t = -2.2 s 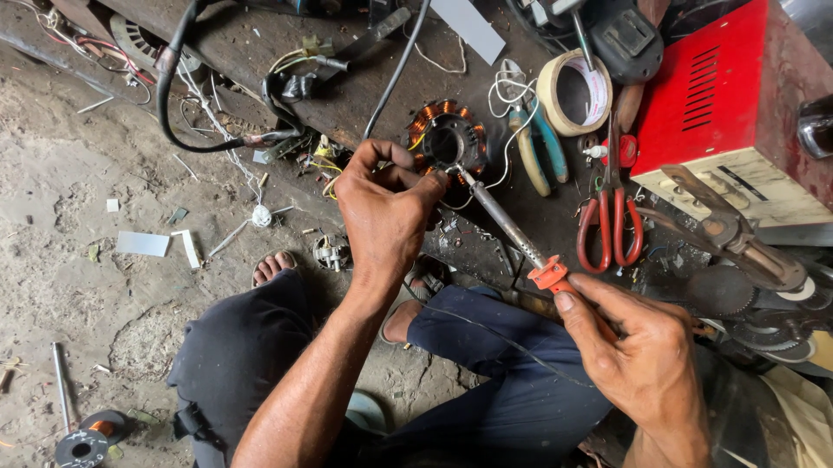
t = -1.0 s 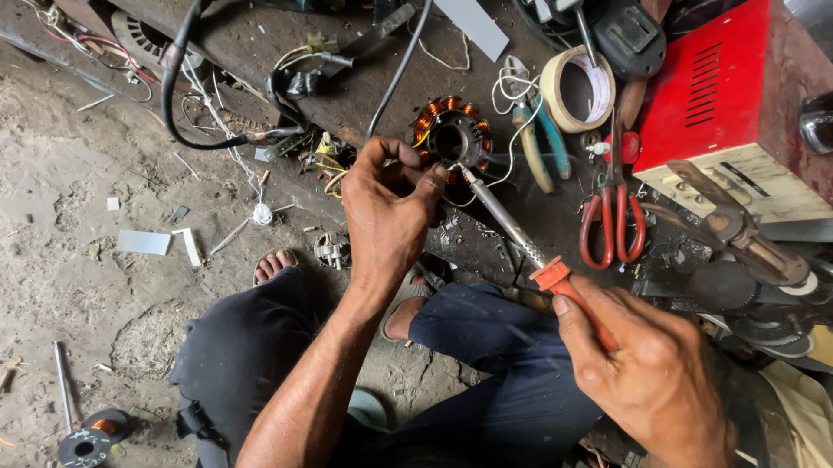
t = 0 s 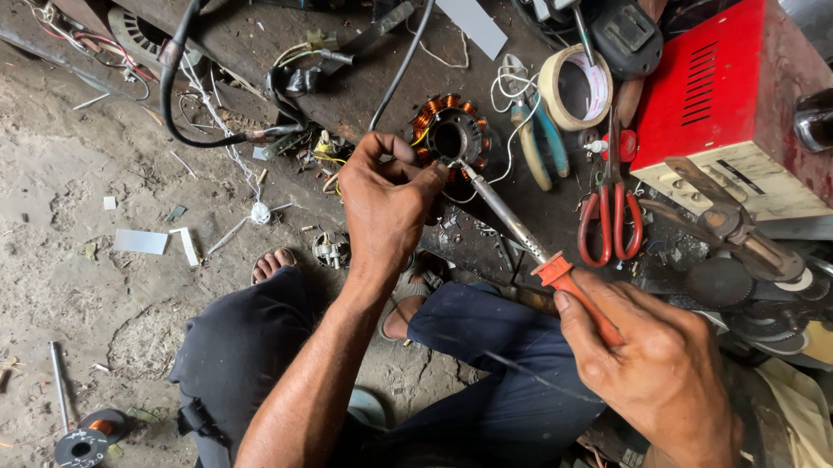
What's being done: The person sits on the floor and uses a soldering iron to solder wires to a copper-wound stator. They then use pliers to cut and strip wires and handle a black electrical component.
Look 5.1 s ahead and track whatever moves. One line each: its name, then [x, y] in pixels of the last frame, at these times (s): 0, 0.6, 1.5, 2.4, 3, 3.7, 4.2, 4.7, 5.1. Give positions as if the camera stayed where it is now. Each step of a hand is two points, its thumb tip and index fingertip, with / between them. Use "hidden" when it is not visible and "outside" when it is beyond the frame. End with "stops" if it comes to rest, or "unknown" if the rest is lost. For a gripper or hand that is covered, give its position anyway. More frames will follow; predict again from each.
orange-handled soldering iron: [540, 257] [539, 259] [540, 257] [543, 254] [540, 254] [541, 256] [562, 247] [587, 253] [586, 257]
left hand: [441, 166]/[410, 163] [442, 169]/[409, 161] [439, 192]/[447, 176] [403, 196]/[440, 178] [401, 197]/[441, 177] [406, 196]/[440, 177] [409, 192]/[441, 174] [411, 204]/[442, 180] [416, 193]/[444, 178]
right hand: [570, 297]/[566, 274] [569, 296]/[559, 274] [570, 293]/[561, 282] [573, 292]/[567, 278] [570, 294]/[562, 281] [569, 294]/[563, 281] [586, 286]/[597, 265] [605, 294]/[615, 279] [603, 297]/[612, 283]

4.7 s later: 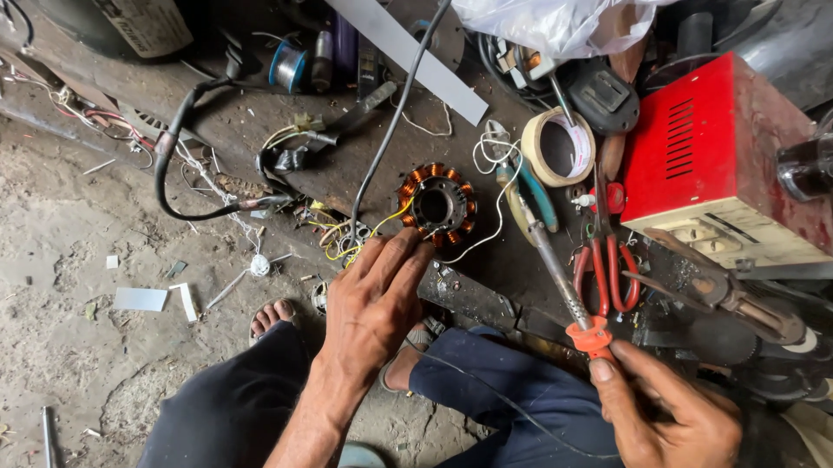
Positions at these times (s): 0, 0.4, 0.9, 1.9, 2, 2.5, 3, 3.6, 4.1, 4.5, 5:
left hand: [397, 269]/[426, 246] [401, 260]/[427, 245] [406, 257]/[427, 244] [403, 255]/[426, 243] [398, 256]/[426, 244] [397, 254]/[428, 243] [394, 256]/[428, 242] [399, 251]/[427, 241] [400, 253]/[429, 241] [398, 251]/[429, 241] [388, 261]/[430, 243]

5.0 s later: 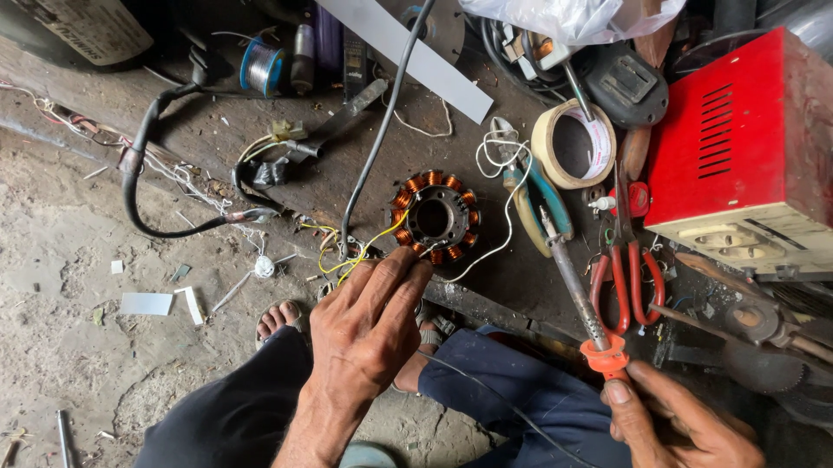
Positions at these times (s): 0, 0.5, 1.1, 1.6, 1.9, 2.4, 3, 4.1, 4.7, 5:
orange-handled soldering iron: [594, 329] [592, 329] [487, 399] [244, 295] [235, 269] [227, 250] stops
copper-wound stator: [435, 216] [435, 216] [435, 216] [435, 216] [435, 216] [435, 216] [463, 255] [492, 407] [487, 438] [493, 467]
left hand: [379, 287]/[426, 265] [387, 280]/[426, 265] [124, 347]/[40, 344] outside [141, 386]/[128, 356] [182, 368]/[170, 323] [298, 383]/[292, 333] [444, 434]/[454, 365] outside/[455, 399] outside/[458, 400]
right hand: [619, 381]/[628, 362] [618, 380]/[629, 361] [510, 449]/[498, 423] [247, 314]/[249, 306] [250, 287]/[241, 283] [332, 375]/[312, 382] [451, 302]/[466, 274] outside outside outside

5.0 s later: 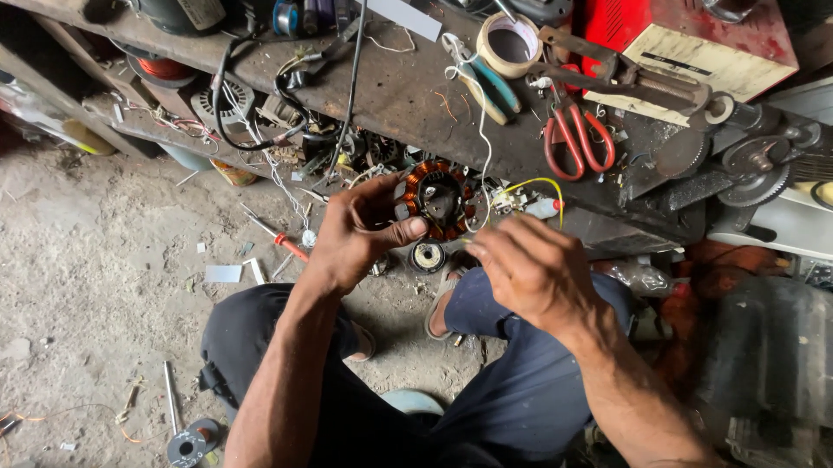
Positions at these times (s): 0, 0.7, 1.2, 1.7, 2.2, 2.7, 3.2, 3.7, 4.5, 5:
copper-wound stator: [436, 200] [436, 228] [446, 151] [455, 100] [454, 111] [448, 113] [417, 124] [418, 121] [429, 118] [433, 112]
yellow and white wire lengths: hidden hidden hidden hidden hidden hidden hidden [418, 93] [446, 92] [453, 100]
left hand: [434, 225]/[414, 178] [417, 210]/[431, 214] [418, 168]/[418, 139] [445, 101]/[431, 91] [448, 111]/[431, 97] [437, 118]/[425, 99] [392, 169]/[396, 81] [419, 162]/[416, 83] [433, 151]/[412, 79] [438, 140]/[441, 128]
right hand: [476, 239]/[473, 240] [458, 239]/[457, 242] [460, 137]/[459, 150] [470, 95]/[468, 102] [469, 98]/[466, 99] [461, 106]/[461, 108] [412, 121]/[409, 128] [420, 118]/[414, 119] [450, 110]/[445, 107] [464, 124]/[458, 119]

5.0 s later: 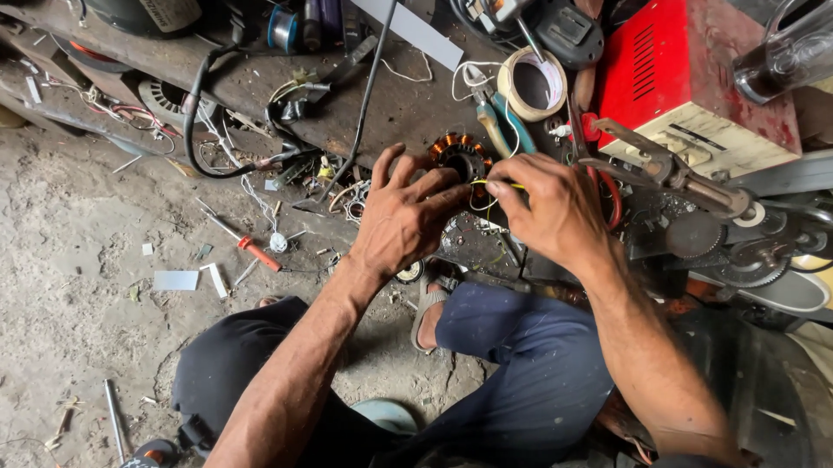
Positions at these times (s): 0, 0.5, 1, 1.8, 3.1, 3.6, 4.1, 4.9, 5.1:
copper-wound stator: [456, 164] [464, 163] [471, 171] [489, 156] [494, 161] [485, 170] stops
red-handled scissors: [596, 179] [596, 179] [596, 179] [572, 174] [534, 220] [534, 226] [522, 232] [573, 275] [568, 269]
yellow and white wire lengths: [501, 185] [516, 175] [522, 180] [565, 177] [565, 177] [527, 203] [572, 179] hidden hidden
left hand: [464, 204]/[470, 192] [469, 201]/[475, 183] [490, 190]/[484, 184] [494, 175]/[492, 171] [497, 181]/[493, 175] [541, 162]/[534, 141] [568, 117]/[547, 132] outside [389, 1]/[400, 9]
right hand: [495, 190]/[489, 183] [488, 193]/[499, 190] [516, 195]/[513, 191] [582, 204]/[599, 181] [524, 243]/[541, 258] [520, 243]/[553, 256] [513, 260]/[520, 252] [548, 305]/[563, 306] [540, 299]/[557, 297]

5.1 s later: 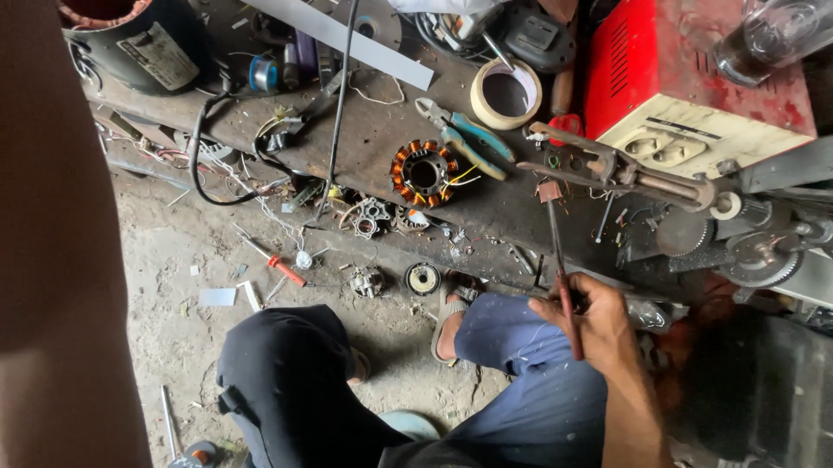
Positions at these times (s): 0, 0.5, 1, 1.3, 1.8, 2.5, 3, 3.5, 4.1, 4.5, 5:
copper-wound stator: [424, 173] [442, 180] [423, 171] stops
red-handled scissors: [562, 277] [558, 248] [518, 232] [481, 209] [482, 209] [484, 203] [485, 215] [484, 211] [478, 205] [476, 224] [483, 214]
left hand: [331, 47]/[342, 51] [457, 190]/[455, 182] [454, 193]/[455, 186] [451, 193]/[450, 191] [454, 195]/[447, 191] [454, 192]/[444, 193] [451, 191]/[445, 189] [450, 191]/[443, 193] [445, 192]/[439, 198] [448, 190]/[445, 196] [450, 194]/[447, 198]
right hand: [529, 309]/[548, 306] [537, 263]/[555, 265] [494, 249]/[526, 245] [478, 233]/[505, 215] [477, 232]/[503, 217] [485, 231]/[506, 213] [475, 238]/[503, 250] [475, 235]/[501, 222] [479, 232]/[505, 209] [461, 235]/[490, 247] [497, 201]/[489, 262]

